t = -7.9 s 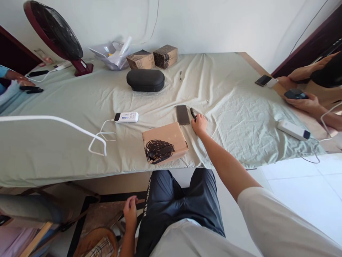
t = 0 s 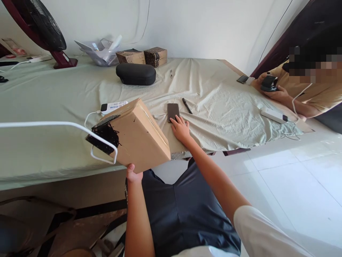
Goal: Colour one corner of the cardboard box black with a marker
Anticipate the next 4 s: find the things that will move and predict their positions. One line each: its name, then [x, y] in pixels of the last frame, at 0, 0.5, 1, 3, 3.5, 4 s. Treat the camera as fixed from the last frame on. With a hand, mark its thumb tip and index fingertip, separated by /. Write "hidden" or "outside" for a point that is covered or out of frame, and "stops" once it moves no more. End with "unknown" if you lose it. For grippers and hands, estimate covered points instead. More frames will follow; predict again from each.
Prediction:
cardboard box with a black corner: hidden hidden [149, 128] [180, 148] [182, 140] [186, 130]
dark smartphone: [173, 112] [173, 102] stops
right hand: [172, 124]/[170, 118] [177, 110]/[178, 110] [182, 155]/[186, 122] unknown

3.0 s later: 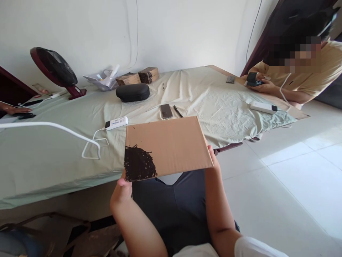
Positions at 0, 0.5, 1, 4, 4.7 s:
cardboard box with a black corner: [167, 148] [166, 141] [164, 132] hidden [155, 134]
black marker: [178, 111] [178, 111] hidden [176, 111] [182, 103]

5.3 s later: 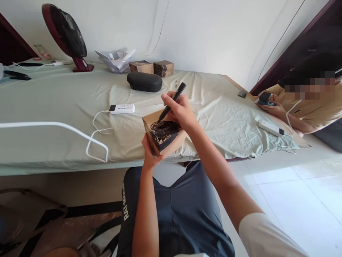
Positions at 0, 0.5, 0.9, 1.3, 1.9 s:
black marker: [172, 102] [168, 105] [210, 98] [199, 115] [186, 111]
left hand: [167, 155]/[146, 133] [166, 156]/[145, 132] [163, 154]/[144, 133] [163, 155]/[145, 135] [160, 157]/[145, 144]
right hand: [160, 89]/[167, 104] [158, 102]/[163, 112] [207, 91]/[198, 92] [198, 118]/[198, 114] [187, 114]/[187, 112]

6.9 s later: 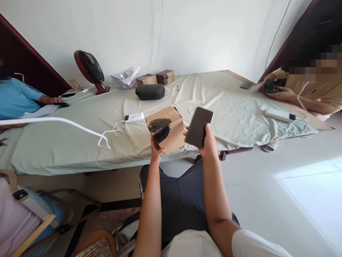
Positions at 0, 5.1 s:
left hand: [166, 144]/[155, 131] [145, 150]/[150, 137]
right hand: [205, 122]/[193, 123] [178, 132]/[177, 123]

